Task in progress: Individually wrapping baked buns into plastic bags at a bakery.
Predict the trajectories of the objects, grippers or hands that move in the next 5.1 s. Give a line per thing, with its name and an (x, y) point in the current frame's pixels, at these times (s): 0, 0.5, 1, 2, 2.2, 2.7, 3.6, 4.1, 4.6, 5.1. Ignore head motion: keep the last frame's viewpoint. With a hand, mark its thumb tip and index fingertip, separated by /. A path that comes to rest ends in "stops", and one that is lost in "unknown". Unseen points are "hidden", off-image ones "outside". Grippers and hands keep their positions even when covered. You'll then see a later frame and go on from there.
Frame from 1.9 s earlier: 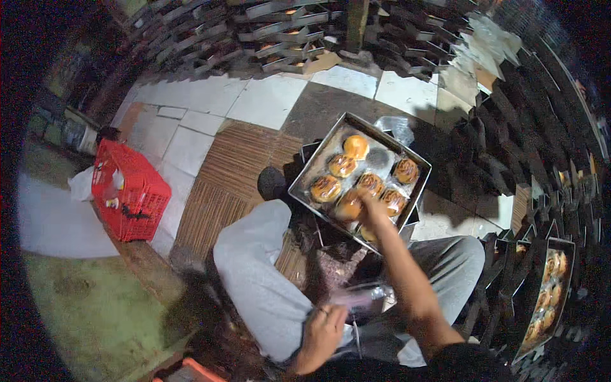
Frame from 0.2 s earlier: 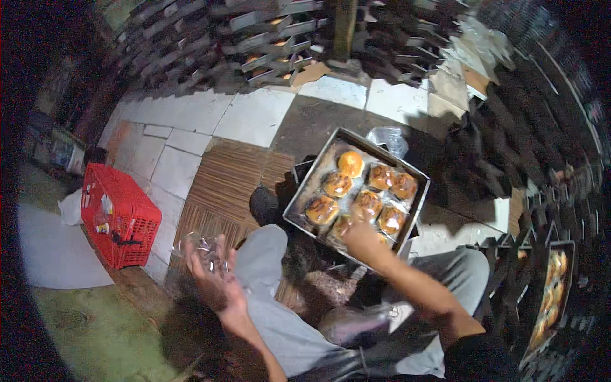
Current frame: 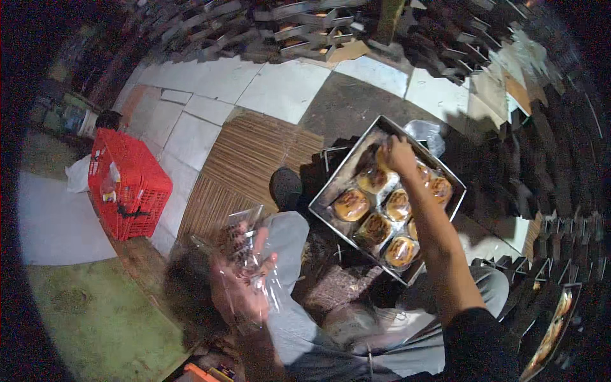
square metal baking tray: (388, 199) (388, 199) (388, 199) (388, 199) (388, 199) (388, 199) (378, 192) (420, 164) (575, 289) (553, 322)
round golden bun: (385, 156) (431, 236) outside outside (289, 368) (254, 369) hidden hidden hidden hidden
clear printed plastic bag: (241, 250) (246, 261) (286, 300) (263, 326) (298, 305) (257, 333) hidden hidden hidden hidden
left hand: (233, 253)/(225, 230) (227, 260)/(241, 232) (255, 324)/(276, 294) (243, 362)/(239, 359) (256, 354)/(257, 353) (234, 348)/(239, 355) (344, 292)/(341, 287) (324, 285)/(320, 278) (326, 285)/(317, 268) (330, 312)/(329, 300)
right hand: (382, 150)/(390, 146) (447, 233)/(436, 212) (319, 360)/(299, 345) (286, 367)/(284, 367) (326, 337)/(328, 332) (284, 310)/(291, 325) (418, 235)/(422, 233) (428, 250)/(418, 252) (542, 355)/(547, 349) (529, 350)/(524, 357)

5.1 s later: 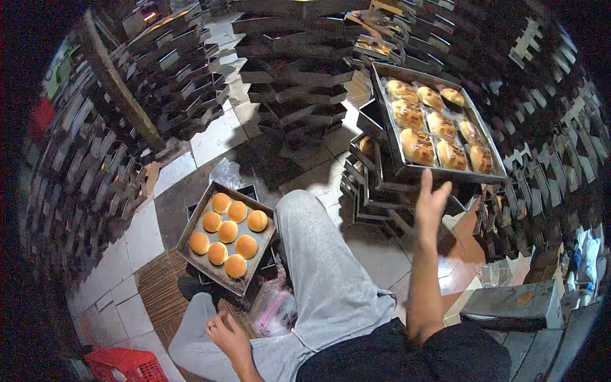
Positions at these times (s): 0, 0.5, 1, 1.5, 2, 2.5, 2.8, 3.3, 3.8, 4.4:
round golden bun: (246, 246) (246, 246) (246, 246) (246, 246) (246, 246) (244, 252) (206, 327) (188, 309) (208, 352) (201, 355)
clear printed plastic bag: hidden hidden hidden (223, 288) (159, 324) (174, 301) (183, 322) (191, 302) (211, 348) (206, 350)
left hand: (229, 320)/(221, 314) (282, 327)/(275, 325) (290, 332)/(278, 326) (230, 307)/(221, 286) (152, 329)/(154, 326) (163, 314)/(165, 299) (165, 337)/(169, 322) (182, 327)/(185, 307) (212, 368)/(219, 359) (195, 372)/(196, 374)
right hand: (425, 171)/(447, 176) (417, 166)/(433, 156) (294, 324)/(281, 317) (247, 318)/(221, 296) (229, 272)/(231, 270) (244, 241)/(244, 240) (222, 336)/(196, 317) (214, 340)/(213, 335) (207, 342)/(200, 338) (199, 336)/(190, 335)

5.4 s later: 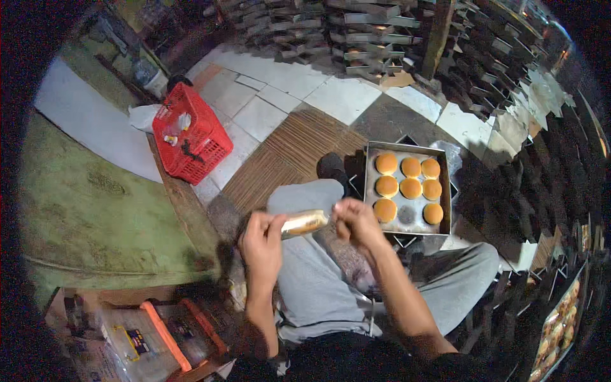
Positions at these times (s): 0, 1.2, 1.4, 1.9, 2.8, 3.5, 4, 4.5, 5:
round golden bun: (304, 223) (412, 210) stops
round golden bun: (432, 213) (432, 213) (432, 213) (432, 213) (426, 224) (344, 200) (328, 224) (326, 242) (302, 224)
clear printed plastic bag: (304, 223) (412, 210) stops
clear printed plastic bag: hidden hidden (378, 269) (390, 213) (346, 184) (345, 198) (327, 222) (327, 242) (304, 226)
pack of plastic bags: (361, 275) (377, 278) (375, 285) (375, 285) (375, 285) hidden hidden hidden hidden
left hand: (283, 217)/(279, 225) (365, 301)/(361, 287) (381, 270)/(382, 259) (382, 251)/(402, 232) (337, 163)/(357, 164) (325, 202)/(346, 197) (295, 219)/(324, 215) (295, 232)/(296, 230) (280, 228)/(278, 235)
right hand: (336, 206)/(337, 215) (379, 296)/(381, 288) (408, 283)/(410, 267) (375, 268)/(391, 227) (431, 216)/(433, 213) (342, 245)/(340, 219) (353, 246)/(351, 236) (352, 233)/(352, 226) (335, 214)/(337, 225)

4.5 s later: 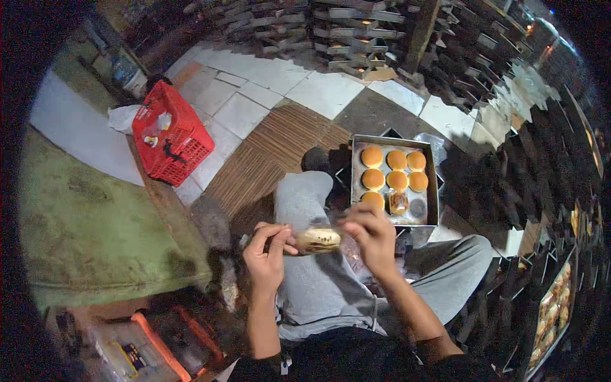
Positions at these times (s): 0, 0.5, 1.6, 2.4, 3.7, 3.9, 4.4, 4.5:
round golden bun: (318, 240) (291, 223) (416, 209) stops
round golden bun: (372, 201) (372, 201) (372, 201) (372, 201) (374, 203) (396, 211) (338, 202) (337, 202)
clear printed plastic bag: (318, 240) (292, 225) (416, 209) stops
clear printed plastic bag: hidden hidden hidden (379, 241) (310, 153) (316, 171) (338, 198) (337, 198)
left hand: (287, 231)/(288, 230) (271, 228)/(269, 236) (353, 298)/(352, 287) (358, 245)/(364, 237) (294, 151)/(305, 144) (301, 163)/(315, 158) (317, 208)/(336, 199) (320, 202)/(340, 193)
right hand: (346, 228)/(345, 221) (324, 211)/(327, 222) (369, 295)/(367, 285) (382, 267)/(383, 248) (377, 200)/(378, 201) (402, 219)/(398, 200) (337, 242)/(334, 211) (343, 244)/(342, 223)

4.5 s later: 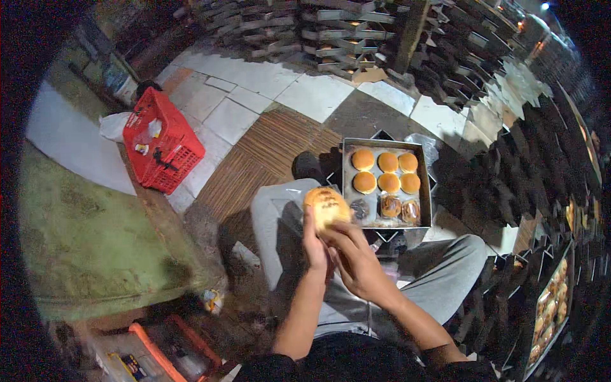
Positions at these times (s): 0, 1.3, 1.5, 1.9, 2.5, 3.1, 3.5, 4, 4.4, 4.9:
round golden bun: (327, 209) (291, 249) (292, 249) (294, 225) (284, 246) (378, 208) (358, 207) stops
clear printed plastic bag: (327, 205) (291, 248) (294, 249) (294, 225) (284, 246) (378, 208) (358, 207) stops
clear printed plastic bag: hidden hidden hidden hidden hidden hidden hidden (385, 255) (392, 224) (271, 162)
left hand: (310, 209)/(330, 200) (267, 249)/(262, 238) (272, 239)/(269, 233) (270, 242)/(273, 239) (263, 256)/(264, 265) (359, 256)/(353, 247) (355, 276)/(352, 274) (375, 259)/(370, 249) (388, 248)/(407, 230) (262, 160)/(264, 157)
right hand: (334, 252)/(332, 231) (320, 241)/(322, 235) (318, 232)/(319, 230) (331, 223)/(330, 223) (315, 232)/(315, 244) (377, 200)/(385, 198) (370, 270)/(366, 260) (405, 257)/(401, 246) (384, 265)/(391, 232) (344, 194)/(347, 189)

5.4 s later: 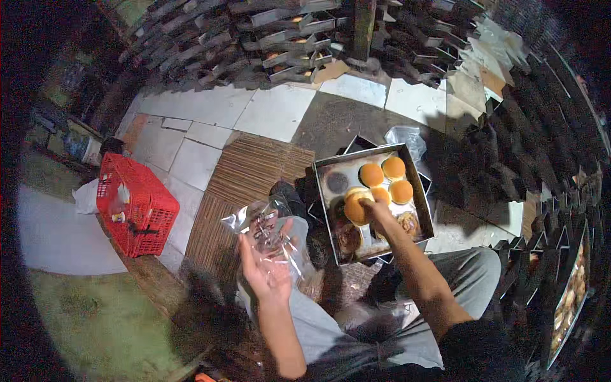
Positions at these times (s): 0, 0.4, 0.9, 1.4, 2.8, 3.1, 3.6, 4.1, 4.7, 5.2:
round golden bun: (359, 207) (350, 301) (316, 271) (294, 319) (283, 315) (286, 313) (349, 213) (335, 197) stops
round golden bun: (356, 194) (363, 220) stops
clear printed plastic bag: (265, 231) (276, 257) (314, 266) (294, 318) (282, 311) (286, 312) (349, 213) (335, 197) stops
clear printed plastic bag: hidden hidden hidden hidden hidden hidden hidden hidden (374, 309) (252, 250)
pack of plastic bags: (372, 318) (372, 318) (372, 318) (372, 318) (372, 318) (372, 318) (370, 322) (371, 319) (360, 322) (360, 322)
left hand: (239, 237)/(260, 218) (251, 260)/(270, 248) (291, 271)/(310, 256) (251, 329)/(282, 306) (241, 322)/(240, 325) (273, 334)/(270, 330) (372, 336)/(372, 329) (360, 348)/(356, 340) (366, 307)/(377, 294) (236, 246)/(245, 233)
right hand: (363, 199)/(361, 197) (363, 308)/(357, 279) (328, 320)/(318, 301) (326, 331)/(324, 325) (296, 283)/(300, 286) (305, 300)/(306, 308) (362, 202)/(366, 201) (373, 347)/(373, 338) (391, 338)/(389, 311) (315, 286)/(304, 267)

